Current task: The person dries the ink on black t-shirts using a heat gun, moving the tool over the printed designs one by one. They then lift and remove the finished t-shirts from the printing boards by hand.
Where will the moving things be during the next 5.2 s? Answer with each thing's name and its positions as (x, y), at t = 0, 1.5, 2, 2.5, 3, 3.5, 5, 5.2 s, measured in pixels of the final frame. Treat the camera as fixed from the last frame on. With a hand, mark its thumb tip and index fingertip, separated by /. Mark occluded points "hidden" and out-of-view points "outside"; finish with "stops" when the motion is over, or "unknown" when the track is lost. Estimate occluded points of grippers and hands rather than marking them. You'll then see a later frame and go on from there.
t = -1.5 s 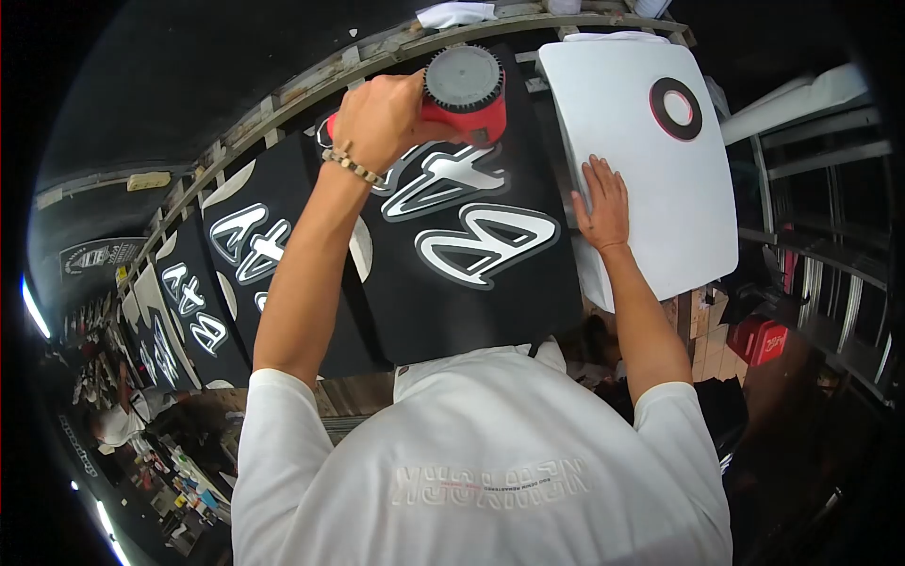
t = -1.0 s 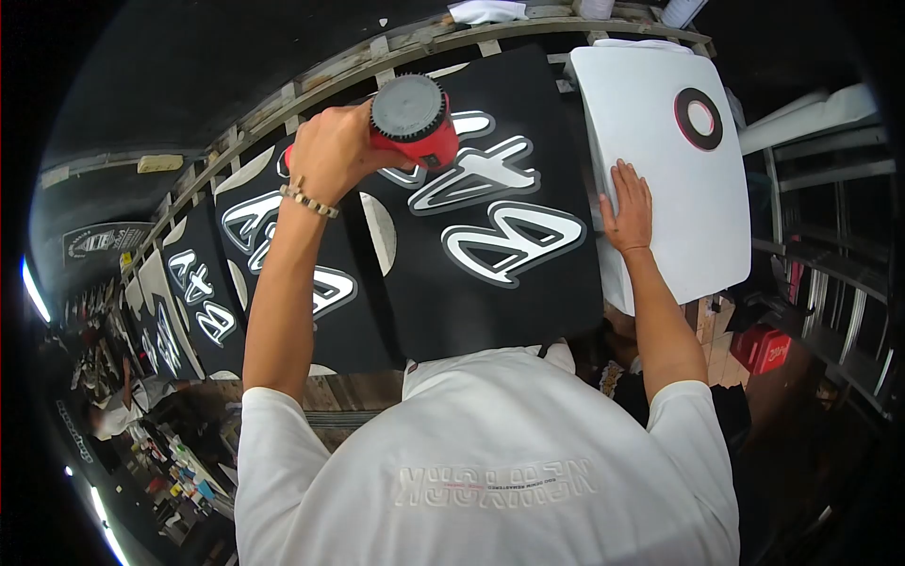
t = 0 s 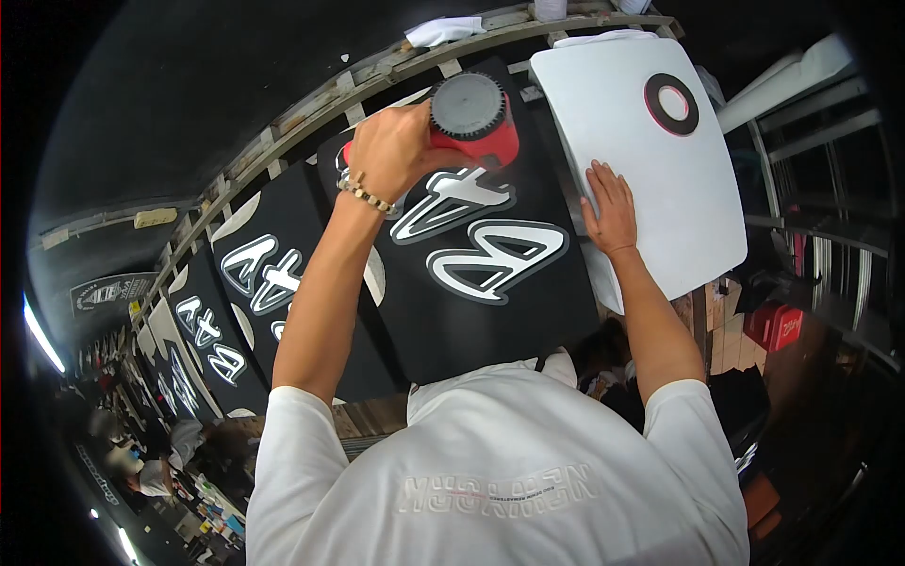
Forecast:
red heat gun: (464, 127) (427, 214) (399, 230) (432, 208) (357, 273) (334, 256) (363, 239) (327, 260)
left hand: (467, 159)/(440, 121) (430, 242)/(414, 190) (409, 260)/(380, 219) (445, 234)/(408, 202) (384, 297)/(341, 275) (362, 273)/(321, 265) (370, 264)/(343, 224) (340, 285)/(310, 250)
right hand: (586, 195)/(590, 165) (586, 194)/(590, 168) (580, 197)/(585, 170) (546, 191)/(543, 159) (535, 180)/(527, 144) (535, 179)/(527, 144) (497, 162)/(499, 126) (494, 161)/(497, 125)

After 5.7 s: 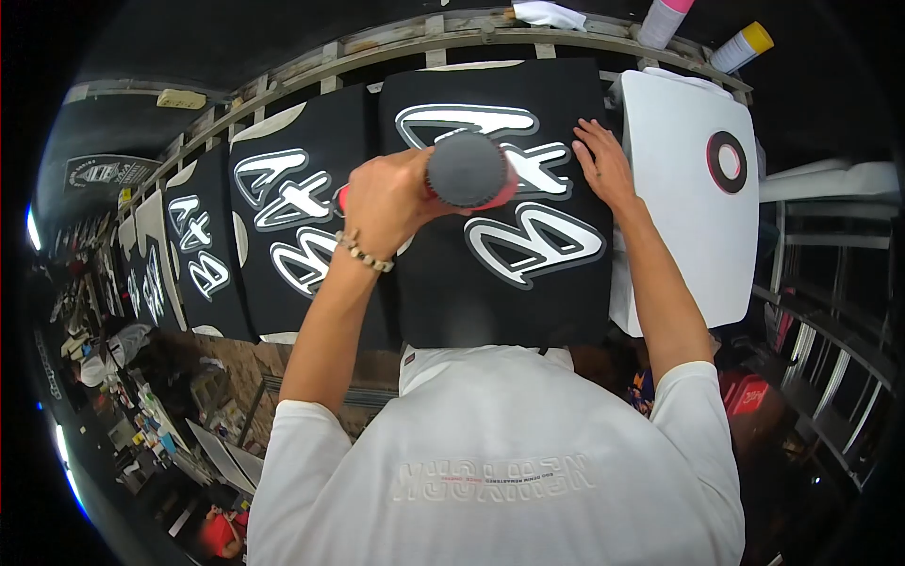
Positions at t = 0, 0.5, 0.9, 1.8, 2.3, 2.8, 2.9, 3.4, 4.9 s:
red heat gun: (461, 180) (451, 117) (454, 98) (368, 69) (343, 95) (426, 88) (442, 91) (345, 110) (393, 146)
left hand: (464, 207)/(447, 159) (448, 151)/(429, 111) (448, 122)/(433, 79) (369, 94)/(344, 70) (350, 122)/(325, 96) (427, 116)/(403, 81) (437, 121)/(415, 85) (352, 137)/(327, 111) (390, 173)/(375, 128)
right hand: (576, 141)/(577, 126) (602, 151)/(604, 126) stops

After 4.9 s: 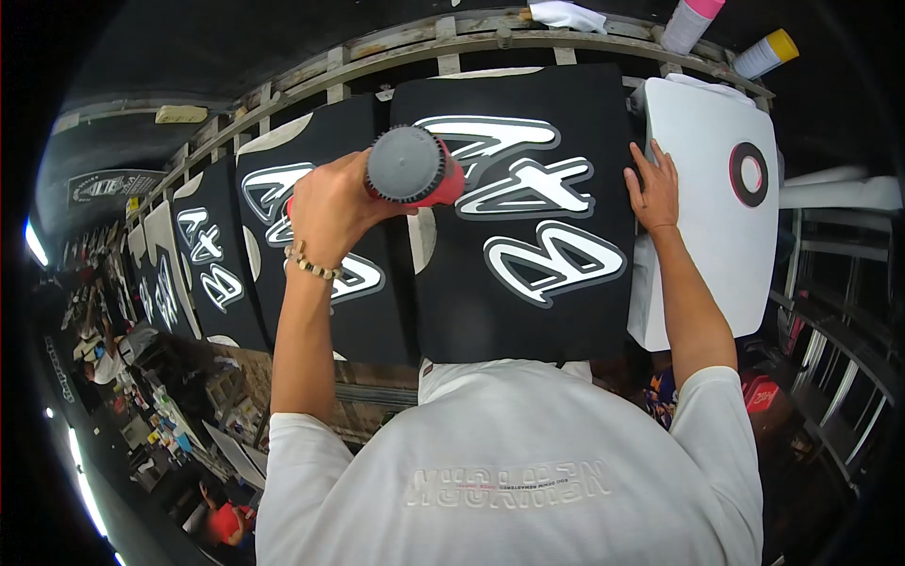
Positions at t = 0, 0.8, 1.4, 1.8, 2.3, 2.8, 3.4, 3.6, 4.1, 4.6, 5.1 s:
red heat gun: (409, 174) (548, 110) (457, 86) (394, 85) (336, 113) (373, 144) (353, 189) (336, 156) (325, 131) (408, 96) (378, 183)
left hand: (407, 203)/(388, 155) (549, 133)/(532, 85) (456, 112)/(432, 68) (391, 112)/(362, 83) (339, 145)/(307, 124) (364, 183)/(330, 160) (362, 225)/(322, 211) (348, 189)/(307, 183) (345, 155)/(303, 153) (426, 123)/(380, 112) (405, 221)/(352, 206)
right hand: (629, 165)/(632, 138) (630, 165)/(634, 140) (629, 166)/(633, 140) (629, 164)/(633, 138) (629, 166)/(632, 139) (629, 164)/(632, 138) (626, 168)/(630, 138) (619, 169)/(626, 135) (557, 130)/(557, 90) (553, 128)/(544, 97) (532, 137)/(518, 103)

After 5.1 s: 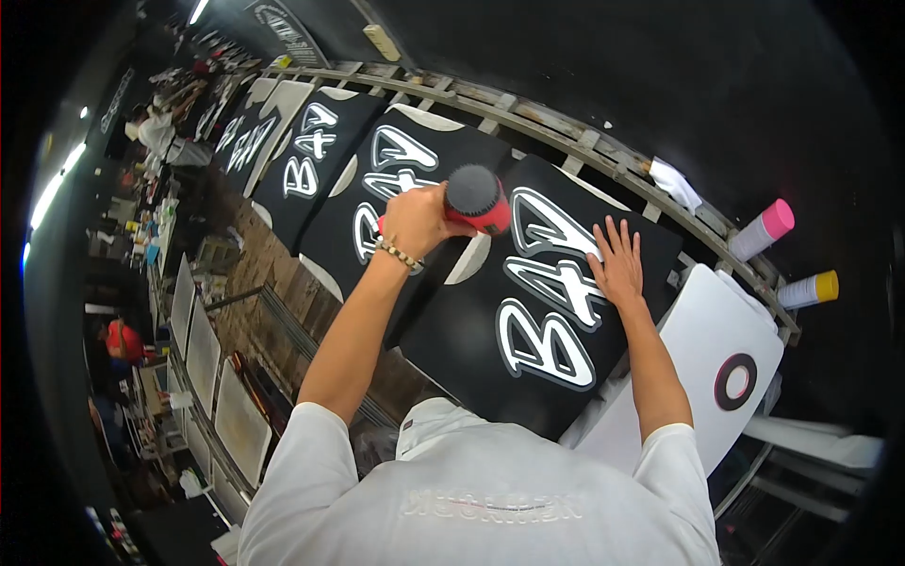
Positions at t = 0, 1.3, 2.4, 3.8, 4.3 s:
red heat gun: (474, 204) (580, 407) (665, 405) stops
black t-shirt with BAD print: (310, 150) (310, 150) (310, 150) (311, 155) (241, 157)
left hand: (477, 234)/(453, 200) (483, 472)/(509, 421) (393, 379)/(391, 376) (257, 283)/(274, 289) (245, 197)/(250, 216)
right hand: (590, 252)/(597, 223) (540, 432)/(534, 408) (668, 415)/(676, 418) (354, 256)/(349, 256) (275, 208)/(287, 201)

